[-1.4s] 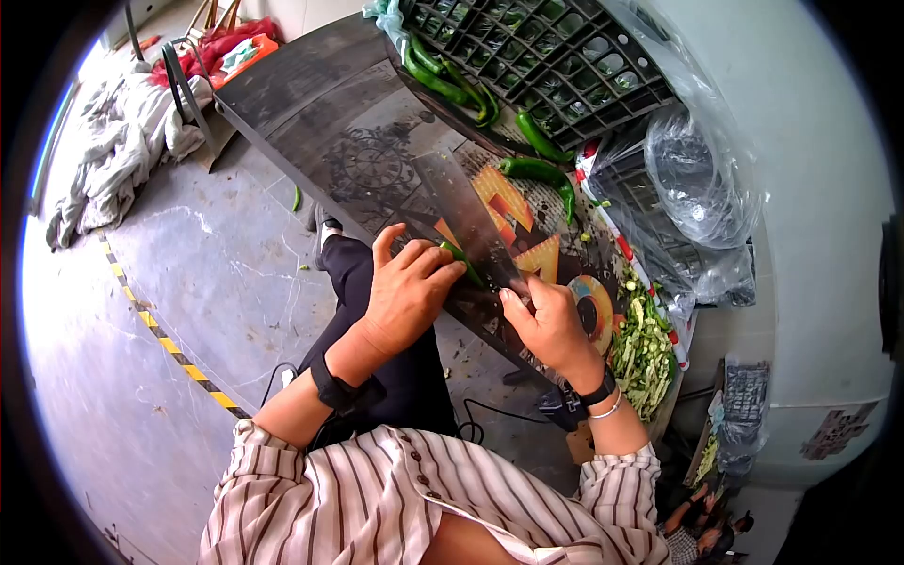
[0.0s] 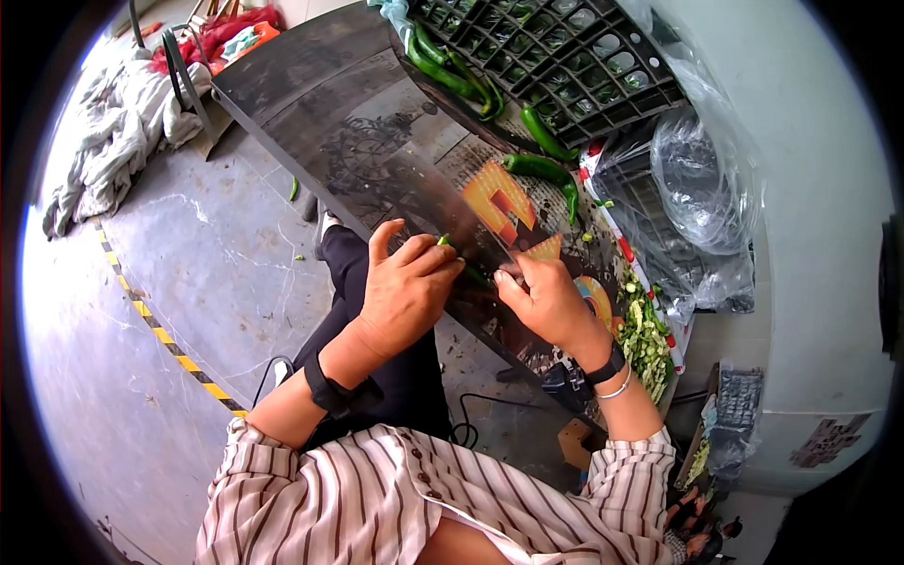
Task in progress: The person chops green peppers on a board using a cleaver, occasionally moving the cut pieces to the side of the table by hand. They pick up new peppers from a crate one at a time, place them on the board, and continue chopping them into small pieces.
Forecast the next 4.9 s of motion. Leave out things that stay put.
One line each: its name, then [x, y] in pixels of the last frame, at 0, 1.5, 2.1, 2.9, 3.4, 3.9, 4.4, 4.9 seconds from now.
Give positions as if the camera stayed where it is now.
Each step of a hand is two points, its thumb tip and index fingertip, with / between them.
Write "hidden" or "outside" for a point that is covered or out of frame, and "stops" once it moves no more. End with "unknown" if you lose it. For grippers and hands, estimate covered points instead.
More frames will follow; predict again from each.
steel cleaver with red-brown handle: [449, 212] [549, 192] [542, 239] [487, 236] [489, 228] [483, 239] [472, 220] [476, 231]
left hand: [447, 273]/[460, 260] [448, 254]/[474, 228] [456, 267]/[469, 258] stops
right hand: [499, 271]/[515, 278] [548, 269]/[546, 285] [541, 303]/[542, 318] [525, 295]/[538, 302] [530, 292]/[544, 299] [525, 293]/[541, 300] [513, 275]/[525, 282] [520, 284]/[531, 290]

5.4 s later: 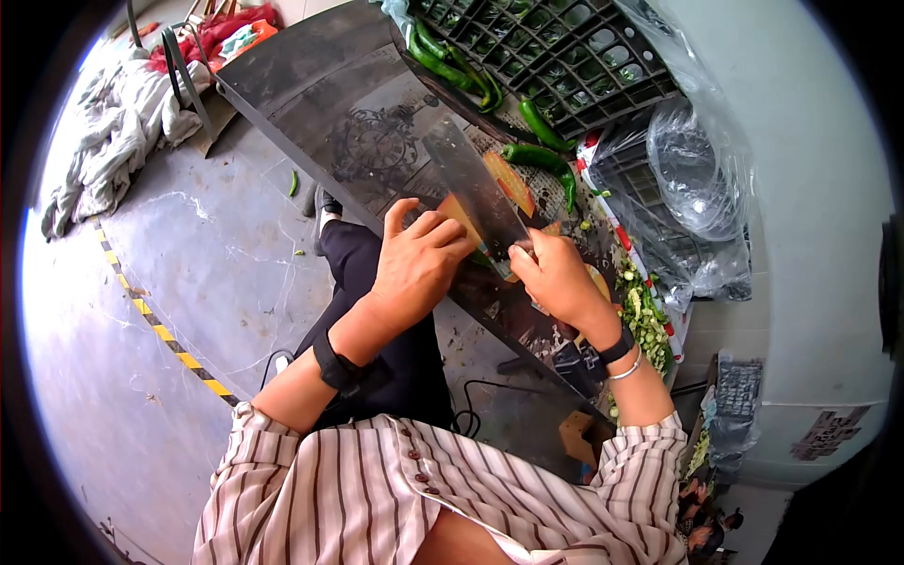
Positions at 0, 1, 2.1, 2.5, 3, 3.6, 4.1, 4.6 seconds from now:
steel cleaver with red-brown handle: [477, 195] [481, 197] [467, 186] [458, 208] [459, 186] [448, 187] [464, 198] [452, 174]
green pepper: [479, 258] [470, 258] [467, 249] stops
right hand: [511, 248]/[522, 258] [516, 261]/[528, 273] [506, 248]/[517, 258] [505, 264]/[518, 270] [501, 251]/[516, 263] [488, 246]/[503, 256] [499, 259]/[516, 274] [482, 230]/[498, 250]

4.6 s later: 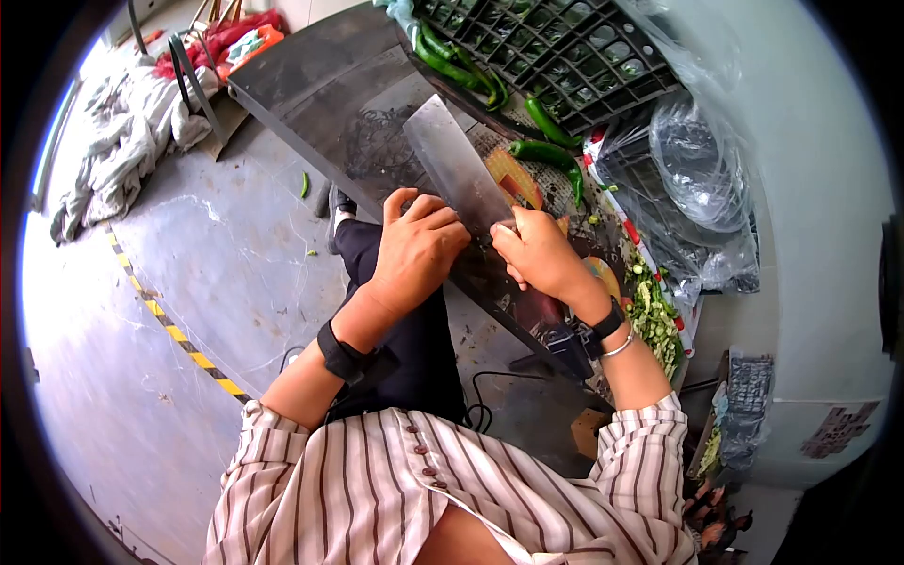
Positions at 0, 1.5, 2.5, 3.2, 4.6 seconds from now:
steel cleaver with red-brown handle: [460, 169] [497, 283] [626, 331] [729, 329] [649, 326]
green pepper: [472, 247] [496, 239] [645, 292] hidden hidden
left hand: [460, 238]/[462, 237] [456, 230]/[480, 207] [447, 239]/[458, 219] [438, 219]/[450, 200] [440, 50]/[458, 40]
right hand: [491, 224]/[507, 243] [498, 330]/[500, 342] [617, 370]/[610, 392] [716, 348]/[707, 360] [632, 365]/[626, 372]

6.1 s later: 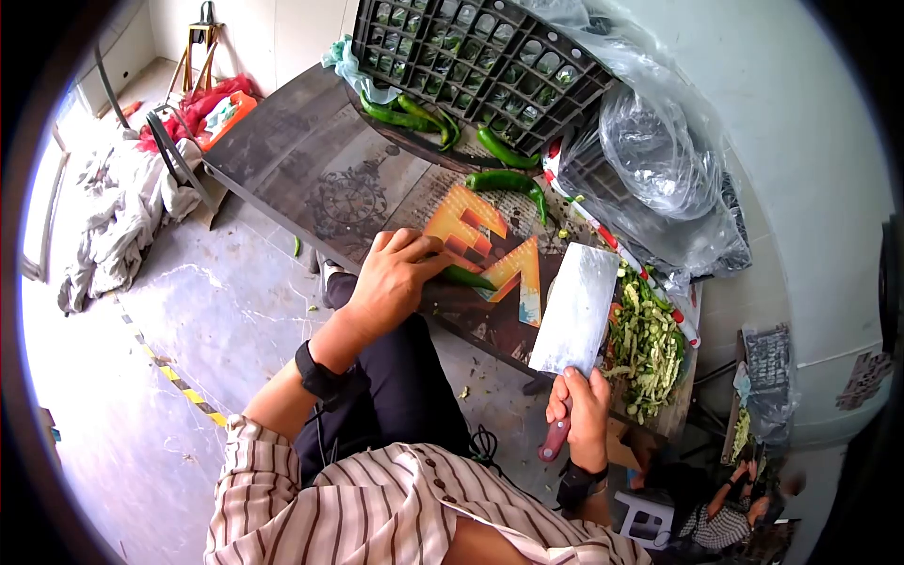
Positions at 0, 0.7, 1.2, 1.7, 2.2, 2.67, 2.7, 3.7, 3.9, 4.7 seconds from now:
steel cleaver with red-brown handle: [575, 312] [537, 279] [527, 245] [469, 215] [456, 219] [436, 200] [438, 200] [550, 297] [627, 325] [524, 264]
green pepper: [458, 274] [437, 285] [457, 263] [463, 258] [460, 259] [465, 259] [465, 261] [452, 298] [457, 295] [445, 294]
left hand: [426, 271]/[449, 254] [433, 287]/[435, 266] [450, 295]/[462, 269] [453, 292]/[470, 268] [452, 291]/[471, 271] [454, 293]/[468, 270] [454, 292]/[468, 271] [426, 291]/[444, 270] [431, 289]/[445, 266] [435, 297]/[435, 272]
right hand: [569, 366]/[565, 378] [538, 348]/[538, 358] [542, 309]/[550, 322] [506, 265]/[520, 273] [504, 258]/[520, 263] [479, 240]/[492, 243] [479, 240]/[491, 242] [555, 331]/[552, 337] [612, 352]/[610, 356] [509, 339]/[510, 343]

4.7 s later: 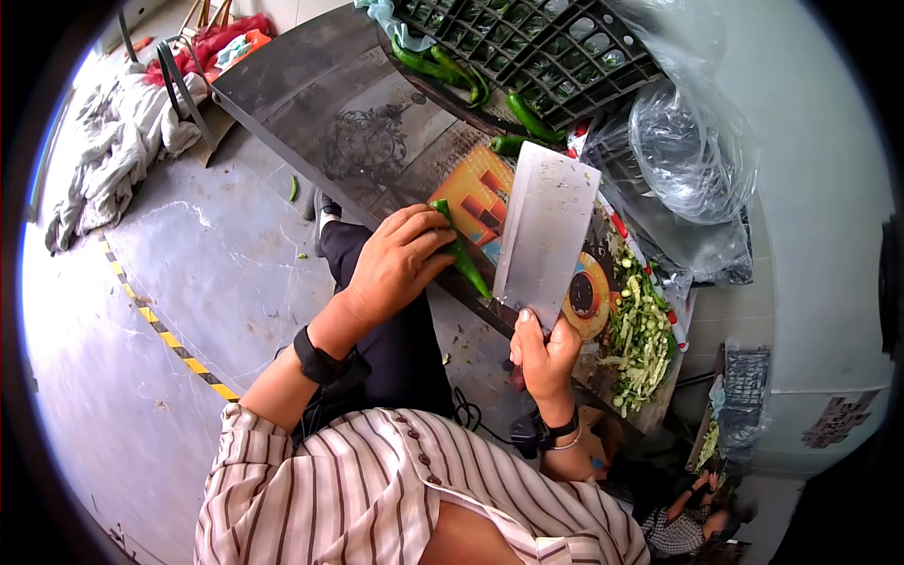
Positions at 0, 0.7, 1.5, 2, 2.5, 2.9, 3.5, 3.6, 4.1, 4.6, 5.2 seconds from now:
steel cleaver with red-brown handle: [545, 236] [535, 237] [534, 237] [533, 234] [532, 233] [527, 228] [527, 228] [527, 228] [524, 225] [506, 206] [499, 196]
green pepper: [462, 254] [459, 251] [457, 247] [456, 246] [457, 245] [456, 243] [454, 239] stops
right hand: [519, 311]/[519, 315] [509, 313]/[508, 311] [503, 309]/[502, 312] [503, 306]/[502, 308] [502, 305]/[501, 307] [503, 298]/[502, 307] [498, 301]/[498, 304] [498, 302]/[498, 305] [496, 300]/[498, 301] [482, 284]/[484, 286] [478, 275]/[481, 284]

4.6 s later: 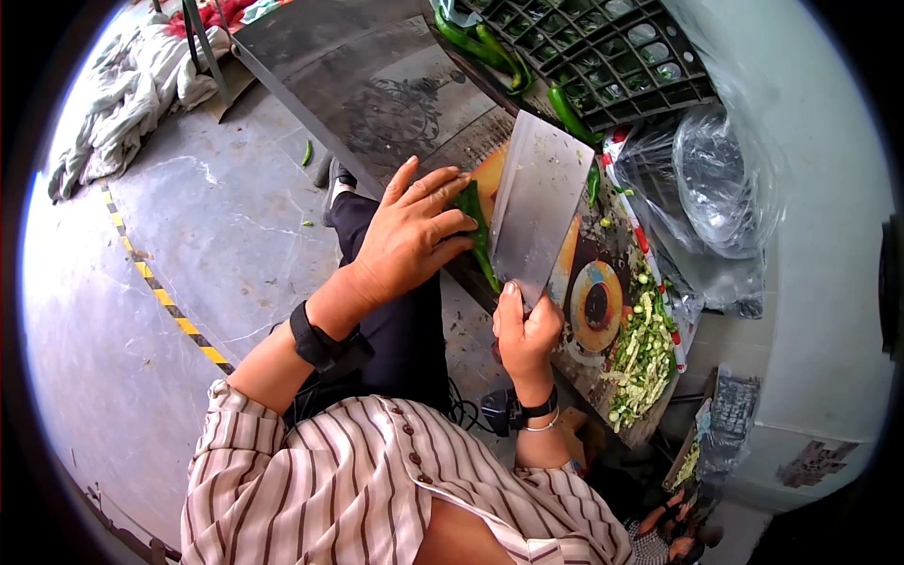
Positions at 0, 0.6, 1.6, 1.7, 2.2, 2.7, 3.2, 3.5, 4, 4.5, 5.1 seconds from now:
steel cleaver with red-brown handle: [540, 206] [534, 195] [496, 154] [494, 154] [479, 149] [497, 108] [616, 194] [610, 240] [589, 254] [583, 257] [564, 249]
green pepper: [479, 236] [477, 230] [478, 231] [480, 231] [483, 232] [486, 224] [493, 233] [496, 243] [504, 234] [498, 246] [502, 255]
left hand: [465, 241]/[467, 222] [466, 236]/[464, 222] [466, 230]/[464, 220] [467, 229]/[462, 220] [469, 227]/[461, 217] [471, 228]/[466, 214] [460, 221]/[493, 201] [467, 225]/[500, 215] [476, 230]/[501, 209] [477, 246]/[498, 227] [480, 249]/[493, 237]
right hand: [502, 286]/[504, 288] [499, 276]/[501, 285] [501, 225]/[509, 243] [500, 226]/[508, 247] [500, 213]/[503, 235] [497, 164]/[495, 175] [582, 263]/[576, 277] [574, 301]/[568, 316] [556, 310]/[552, 327] [550, 313]/[545, 326] [556, 318]/[551, 333]

